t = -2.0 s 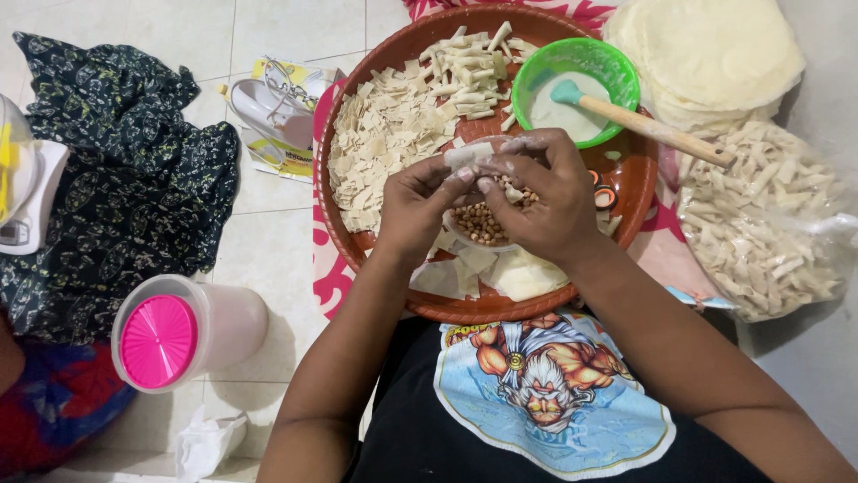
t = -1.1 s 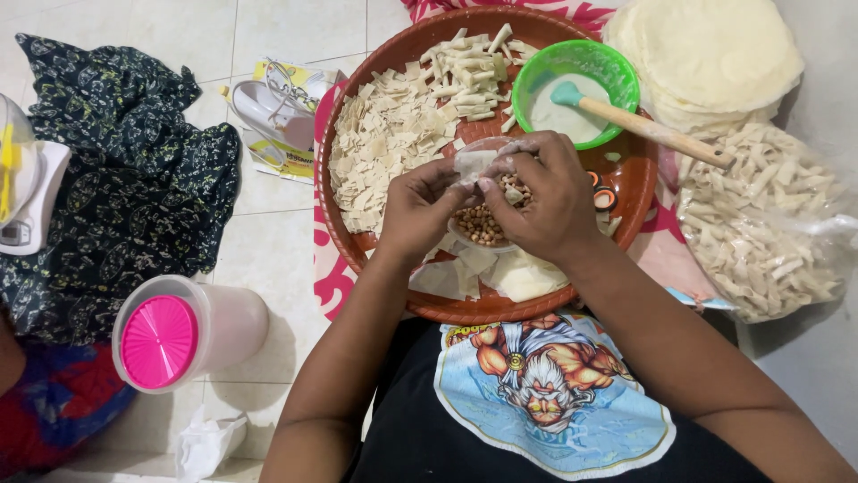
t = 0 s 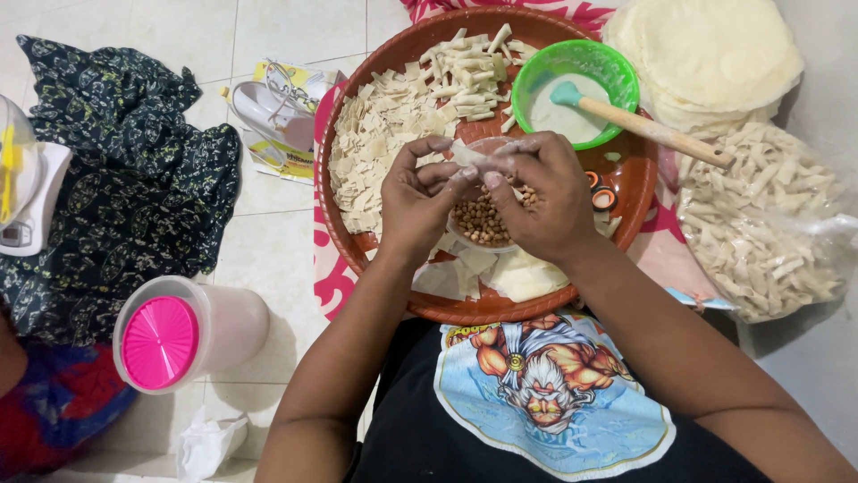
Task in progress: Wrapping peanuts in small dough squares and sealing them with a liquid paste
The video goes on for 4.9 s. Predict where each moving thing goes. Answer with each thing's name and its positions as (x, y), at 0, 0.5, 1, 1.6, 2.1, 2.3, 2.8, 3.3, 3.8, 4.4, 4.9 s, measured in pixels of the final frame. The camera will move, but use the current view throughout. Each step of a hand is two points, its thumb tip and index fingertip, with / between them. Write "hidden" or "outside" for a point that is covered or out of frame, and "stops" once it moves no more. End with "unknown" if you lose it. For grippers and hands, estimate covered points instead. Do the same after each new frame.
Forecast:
small white dough wrapper: (468, 157) (481, 183) (492, 185) (493, 167) stops
left hand: (469, 175)/(444, 148) (477, 194)/(455, 147) (483, 201)/(460, 151) (470, 184)/(445, 148) (471, 180)/(441, 149) (473, 181)/(443, 151) (469, 180)/(441, 151) (477, 185)/(450, 175) (472, 185)/(456, 176) (481, 186)/(470, 169) (474, 184)/(455, 148)
right hand: (489, 172)/(483, 154) (512, 157)/(483, 122) (497, 186)/(489, 133) (497, 174)/(504, 123) (488, 179)/(499, 135) (486, 180)/(495, 130) (490, 176)/(496, 130) (489, 181)/(488, 140) (496, 176)/(495, 140) (497, 175)/(499, 135) (494, 173)/(497, 133)

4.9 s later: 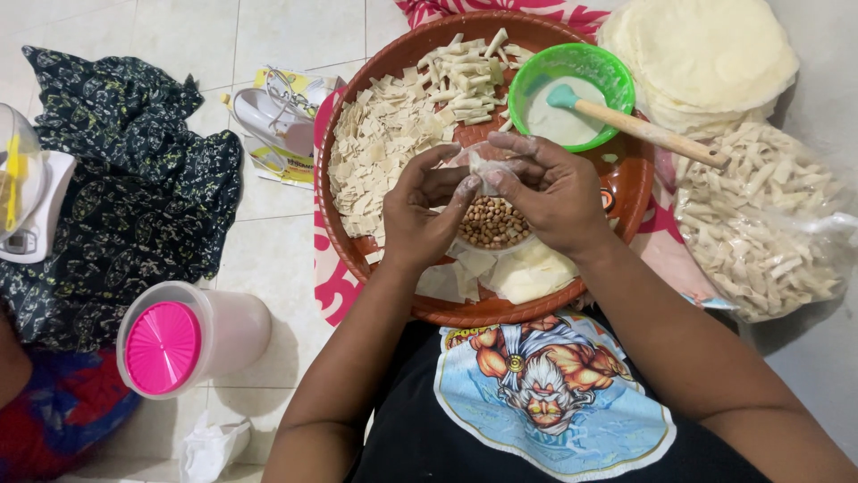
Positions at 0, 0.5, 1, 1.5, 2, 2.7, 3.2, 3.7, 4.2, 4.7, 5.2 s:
left hand: (471, 185)/(452, 150) (475, 186)/(453, 176) (476, 186)/(470, 174) (470, 186)/(453, 179) (475, 188)/(472, 177) (467, 185)/(448, 156) (468, 183)/(443, 158) (468, 182)/(442, 160) (468, 185)/(455, 180) (469, 191)/(463, 181) (469, 192)/(454, 159)
right hand: (491, 174)/(493, 134) (488, 175)/(492, 141) (489, 171)/(491, 138) (488, 176)/(488, 142) (488, 178)/(491, 147) (481, 181)/(484, 151) (487, 181)/(489, 150) (475, 187)/(481, 167) (479, 186)/(485, 177) stops

